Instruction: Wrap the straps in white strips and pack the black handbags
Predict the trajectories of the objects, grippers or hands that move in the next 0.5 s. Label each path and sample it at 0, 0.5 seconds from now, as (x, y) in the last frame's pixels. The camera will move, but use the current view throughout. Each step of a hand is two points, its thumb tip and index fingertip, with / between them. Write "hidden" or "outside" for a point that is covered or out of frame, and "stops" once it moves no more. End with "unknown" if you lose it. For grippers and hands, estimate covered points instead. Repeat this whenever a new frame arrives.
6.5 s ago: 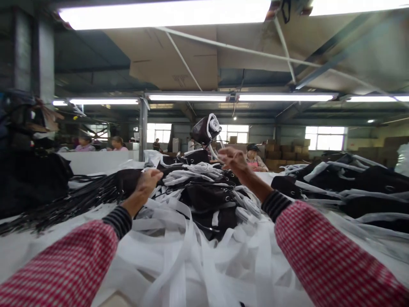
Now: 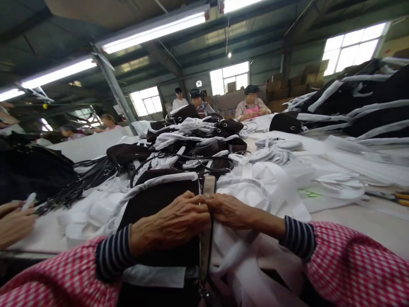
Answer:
black handbag with white-wrapped straps: (163, 243) (132, 267)
left hand: (205, 221)/(200, 225) (161, 212)/(151, 221)

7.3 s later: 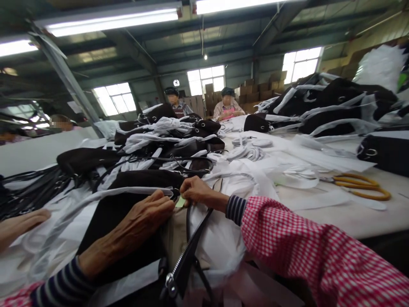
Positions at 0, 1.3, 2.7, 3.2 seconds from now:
black handbag with white-wrapped straps: (131, 252) (132, 252) (140, 220) (140, 228)
left hand: (170, 208)/(164, 223) (169, 206)/(167, 217) (177, 165)/(172, 173) (180, 187)/(178, 197)
right hand: (182, 197)/(179, 193) (175, 197)/(171, 196) (181, 171)/(181, 182) (205, 174)/(203, 178)

